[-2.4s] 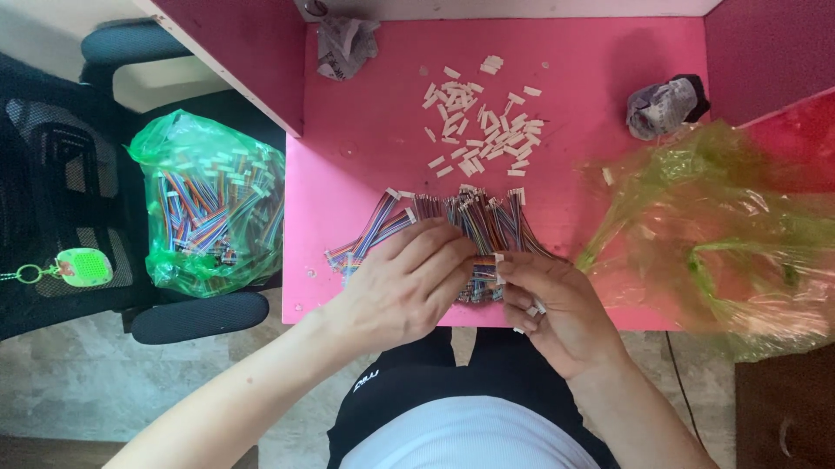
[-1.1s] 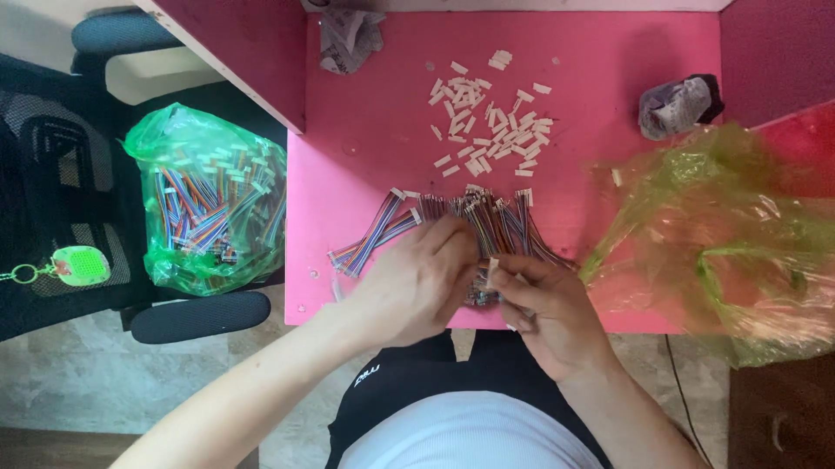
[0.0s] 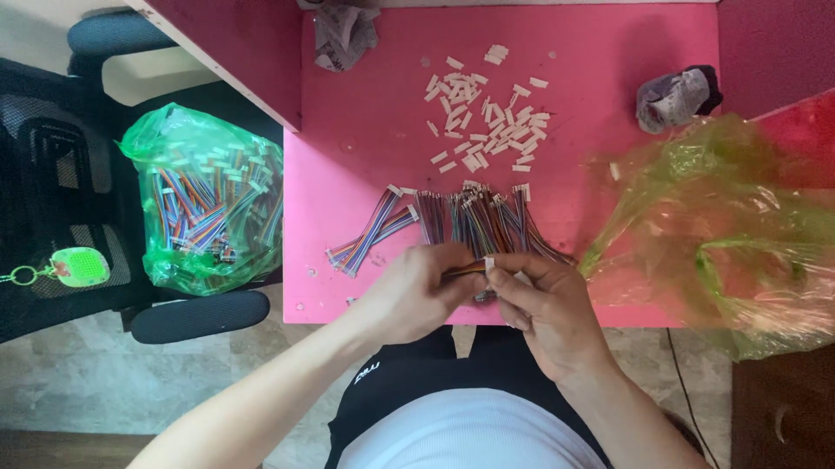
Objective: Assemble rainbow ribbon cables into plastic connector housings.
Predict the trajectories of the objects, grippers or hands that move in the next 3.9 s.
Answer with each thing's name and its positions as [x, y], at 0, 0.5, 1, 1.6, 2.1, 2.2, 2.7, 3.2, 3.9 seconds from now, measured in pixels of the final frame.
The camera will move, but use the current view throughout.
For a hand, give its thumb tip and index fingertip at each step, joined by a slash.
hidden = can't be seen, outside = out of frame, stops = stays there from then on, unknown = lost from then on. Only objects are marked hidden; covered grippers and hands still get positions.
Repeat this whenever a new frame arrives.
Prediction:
rainbow ribbon cable: [424, 283] [416, 287] [408, 287] [370, 219] [370, 230] stops
rainbow ribbon cable: hidden hidden hidden hidden [496, 232] [501, 248] [479, 231] [470, 252] [457, 312]
white connector housing: [489, 267] [487, 274] [481, 278] [394, 188] stops
left hand: [475, 280]/[467, 278] [469, 286]/[465, 275] [463, 283]/[460, 275] [388, 201]/[384, 184] [495, 260]/[514, 265] [495, 260]/[513, 262] [480, 223]/[496, 232] [467, 188]/[483, 193] [500, 272]/[512, 280]
right hand: [500, 272]/[492, 264] [498, 275]/[488, 272] [490, 282]/[483, 276] [507, 282]/[527, 285] [537, 268]/[530, 278] [525, 278]/[510, 297] [487, 298]/[492, 321] [480, 321]/[465, 334] [531, 244]/[510, 260]

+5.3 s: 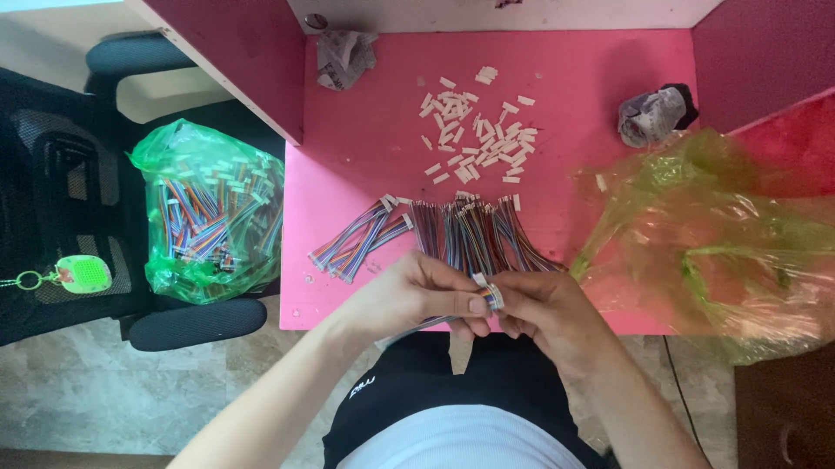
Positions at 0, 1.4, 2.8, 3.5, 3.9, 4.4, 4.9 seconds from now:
rainbow ribbon cable: [431, 319] [407, 308] [411, 304] [408, 314] [411, 306] [412, 301] [409, 294]
left hand: [477, 301]/[487, 310] [470, 300]/[463, 310] [465, 291]/[454, 306] [453, 285]/[454, 293] [460, 279]/[456, 285] [464, 278]/[462, 281] [467, 285]/[467, 279]
right hand: [498, 292]/[481, 287] [492, 293]/[486, 285] [482, 281]/[475, 272] [489, 295]/[479, 285] [488, 291]/[481, 287] stops

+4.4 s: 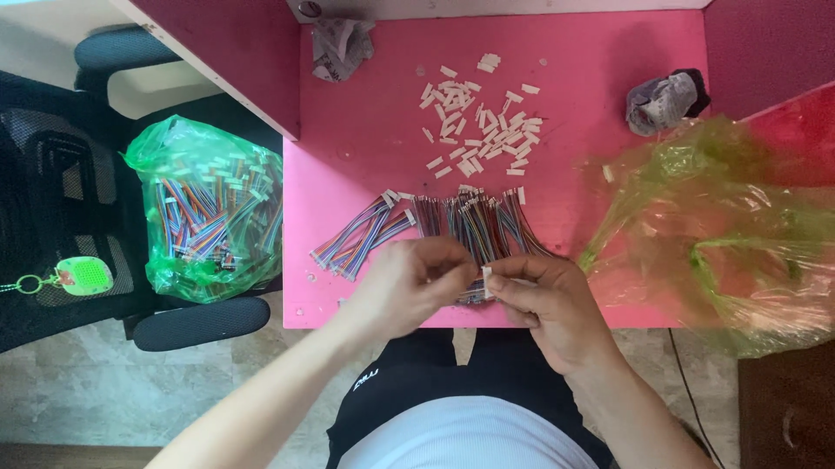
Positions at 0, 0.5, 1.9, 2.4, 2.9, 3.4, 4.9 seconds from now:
rainbow ribbon cable: [415, 294] [412, 287] [359, 230] stops
rainbow ribbon cable: hidden hidden [504, 246] [501, 227] [507, 233] [464, 261] [436, 334]
white connector housing: [487, 280] [489, 276] [406, 212] stops
left hand: [468, 272]/[466, 274] [471, 278]/[471, 273] [435, 249]/[431, 242] [482, 256]/[486, 252] [493, 282]/[505, 279] [455, 203]/[475, 209] [484, 304]/[494, 317]
right hand: [498, 282]/[488, 276] [496, 280]/[489, 275] [513, 289]/[524, 288] [513, 289]/[519, 321] [490, 306]/[482, 311] [475, 338]/[470, 349] [514, 286]/[496, 274]

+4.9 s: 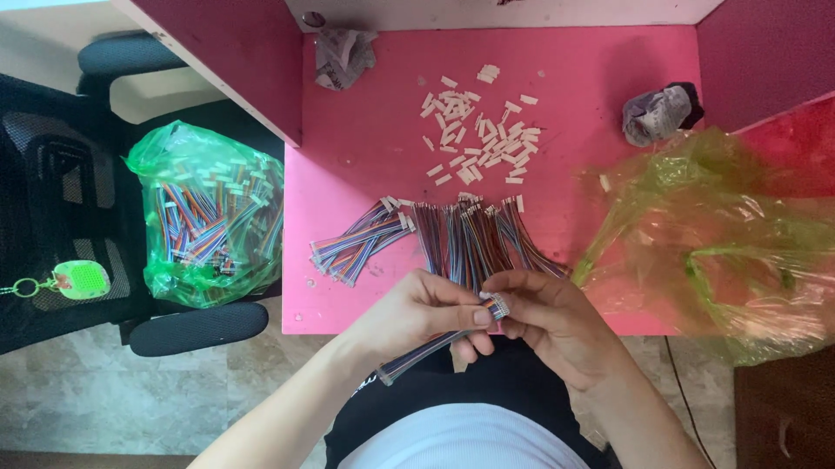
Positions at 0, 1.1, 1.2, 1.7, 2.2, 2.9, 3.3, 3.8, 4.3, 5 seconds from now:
rainbow ribbon cable: [434, 343] [423, 330] [423, 329] [427, 329] [427, 328] [428, 332] [429, 330] [434, 307] [366, 239] [361, 235]
white connector housing: [497, 302] [500, 307] [502, 307] [502, 308] [500, 306] [495, 296] [486, 308] [492, 288] [456, 260] [405, 221]
left hand: [482, 313]/[491, 326] [476, 317]/[474, 333] [479, 315]/[475, 332] [478, 311]/[474, 328] [479, 312]/[472, 330] [488, 308]/[484, 319] [475, 317]/[463, 330] [470, 294]/[469, 294] [398, 231]/[387, 228] [494, 271]/[496, 283]
right hand: [511, 295]/[493, 284] [518, 304]/[498, 294] [520, 304]/[500, 295] [521, 304]/[501, 294] [517, 304]/[498, 294] [501, 301]/[495, 293] [489, 311]/[485, 304] [499, 293]/[494, 286] [496, 296]/[515, 300] [526, 291]/[512, 315]

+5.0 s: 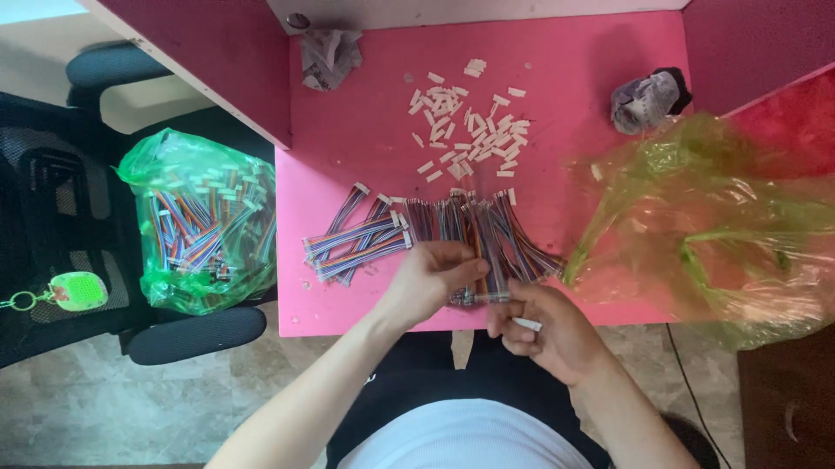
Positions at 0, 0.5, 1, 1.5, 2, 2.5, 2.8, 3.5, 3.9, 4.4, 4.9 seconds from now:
rainbow ribbon cable: [487, 248] [453, 255] [451, 334] [446, 326] [439, 323] [429, 325] [432, 327] [432, 344] [419, 339] [409, 326] [404, 323]
white connector housing: [527, 324] [512, 296] [497, 266] [493, 270] [488, 265] [481, 270] [481, 272] [490, 303] [493, 308] [491, 301] [491, 301]
left hand: [483, 264]/[485, 275] [446, 202]/[467, 211] [487, 286]/[495, 289] [483, 281]/[498, 289] [480, 281]/[491, 285] [468, 281]/[480, 287] [472, 282]/[484, 287] [474, 314]/[485, 321] [472, 320]/[481, 328] [465, 308]/[469, 321] [468, 305]/[469, 319]
right hand: [515, 282]/[502, 307] [473, 316]/[466, 338] [507, 257]/[488, 274] [508, 258]/[488, 264] [509, 259]/[501, 282] [506, 291]/[480, 267] [501, 277]/[494, 272] [507, 296]/[489, 286] [506, 303]/[483, 303] [512, 296]/[490, 293] [508, 300]/[486, 293]

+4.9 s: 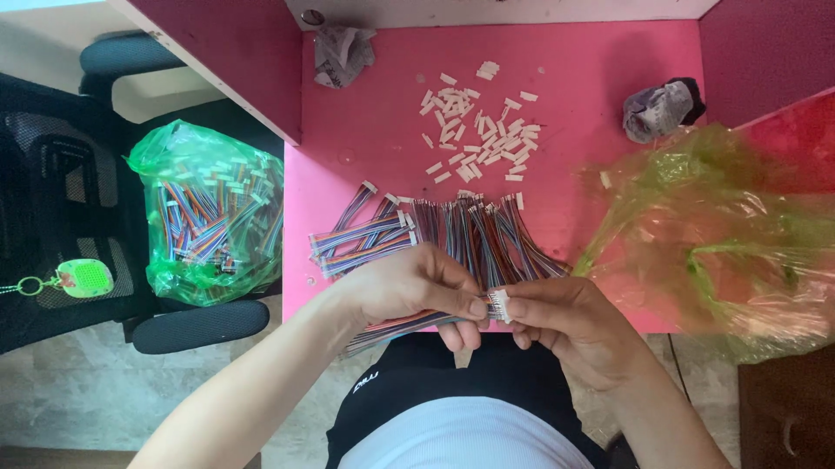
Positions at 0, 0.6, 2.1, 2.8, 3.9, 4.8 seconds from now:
rainbow ribbon cable: [415, 324] [415, 328] [424, 295] [348, 241] stops
rainbow ribbon cable: hidden hidden hidden hidden [505, 246] [478, 248]
white connector housing: [502, 305] [503, 310] [488, 282] [374, 199] [383, 204] [383, 204]
handful of white connector housings: [509, 139] [509, 139] [509, 139] [516, 128] [563, 116] [528, 294]
left hand: [482, 310]/[482, 324] [486, 317]/[483, 330] [474, 294]/[459, 306] [395, 242]/[377, 210] [533, 287]/[552, 262] [482, 273]/[482, 279]
right hand: [520, 305]/[499, 297] [523, 306]/[506, 299] [502, 282]/[495, 274] [483, 152]/[523, 93] [580, 104]/[566, 89] [510, 250]/[509, 276]

